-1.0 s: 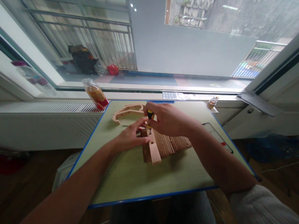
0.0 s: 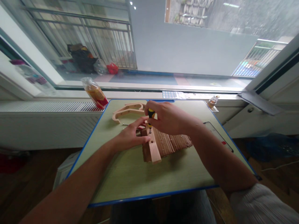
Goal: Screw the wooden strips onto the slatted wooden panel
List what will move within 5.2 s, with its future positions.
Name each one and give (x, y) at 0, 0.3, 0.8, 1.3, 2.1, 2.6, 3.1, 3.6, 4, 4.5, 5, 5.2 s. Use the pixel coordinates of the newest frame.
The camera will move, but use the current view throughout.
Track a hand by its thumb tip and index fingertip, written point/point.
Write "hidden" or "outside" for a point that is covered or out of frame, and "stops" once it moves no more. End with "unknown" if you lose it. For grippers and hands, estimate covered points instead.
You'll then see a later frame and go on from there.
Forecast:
right hand: (150, 118)/(147, 116) (150, 118)/(147, 117) (150, 118)/(147, 116) (149, 119)/(147, 117) (147, 115)/(154, 114) (150, 119)/(147, 116) (153, 118)/(152, 116) (155, 121)/(149, 116) (153, 120)/(147, 117) (153, 121)/(147, 117) (154, 121)/(147, 116) (154, 121)/(147, 114)

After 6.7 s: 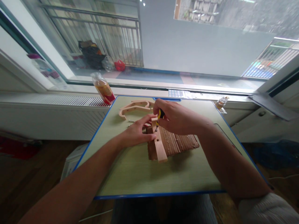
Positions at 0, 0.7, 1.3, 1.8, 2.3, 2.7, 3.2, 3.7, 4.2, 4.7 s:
yellow and black screwdriver: (160, 115) (160, 114) (160, 114) (160, 114) (160, 114) (161, 113) (160, 112) (166, 114) (168, 115) (168, 115)
slatted wooden panel with strip: (171, 141) (171, 141) (171, 140) (171, 140) (171, 140) (171, 140) (171, 139) (174, 143) (173, 147) (170, 145)
left hand: (157, 136)/(157, 117) (157, 136)/(158, 117) (157, 136)/(158, 117) (157, 136)/(159, 117) (158, 136)/(159, 117) (158, 135)/(158, 118) (159, 135)/(158, 120) (161, 137)/(162, 121) (166, 140)/(166, 123) (167, 142)/(166, 124)
right hand: (161, 120)/(156, 116) (160, 119)/(156, 114) (162, 120)/(155, 111) (163, 119)/(157, 114) (163, 119)/(154, 112) (164, 116)/(154, 111) (160, 115)/(160, 114) (162, 117)/(165, 116) (168, 119)/(165, 110) (169, 118)/(164, 110)

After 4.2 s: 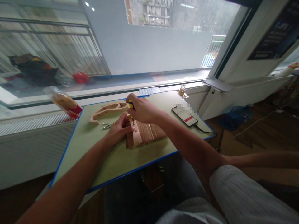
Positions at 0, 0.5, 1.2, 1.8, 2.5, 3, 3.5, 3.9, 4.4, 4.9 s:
right hand: (130, 109)/(127, 103) (131, 108)/(126, 103) (128, 111)/(120, 105) (128, 111)/(127, 106) (128, 112)/(126, 107) (123, 111)/(121, 104) (124, 107)/(124, 104) (123, 106)/(120, 103) (124, 107)/(129, 103) (126, 106)/(128, 102)

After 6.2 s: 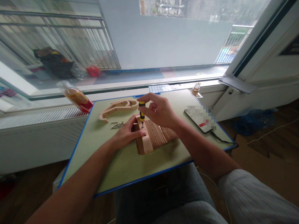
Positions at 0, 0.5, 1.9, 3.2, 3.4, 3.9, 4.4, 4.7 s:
right hand: (140, 108)/(138, 103) (140, 108)/(138, 104) (138, 108)/(133, 104) (139, 109)/(131, 103) (137, 108)/(138, 104) (139, 109)/(135, 105) (136, 111)/(133, 106) (138, 110)/(136, 104)

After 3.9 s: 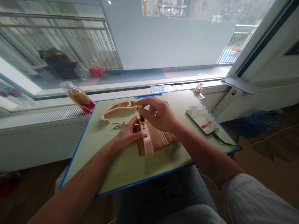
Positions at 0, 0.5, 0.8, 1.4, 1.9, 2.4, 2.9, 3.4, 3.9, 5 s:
right hand: (141, 110)/(136, 106) (138, 112)/(135, 107) (140, 111)/(137, 105) (140, 111)/(136, 106) (137, 112)/(141, 105) (140, 112)/(138, 106) (139, 110)/(137, 105) (137, 112)/(144, 108) (142, 115)/(134, 107) (140, 114)/(140, 107)

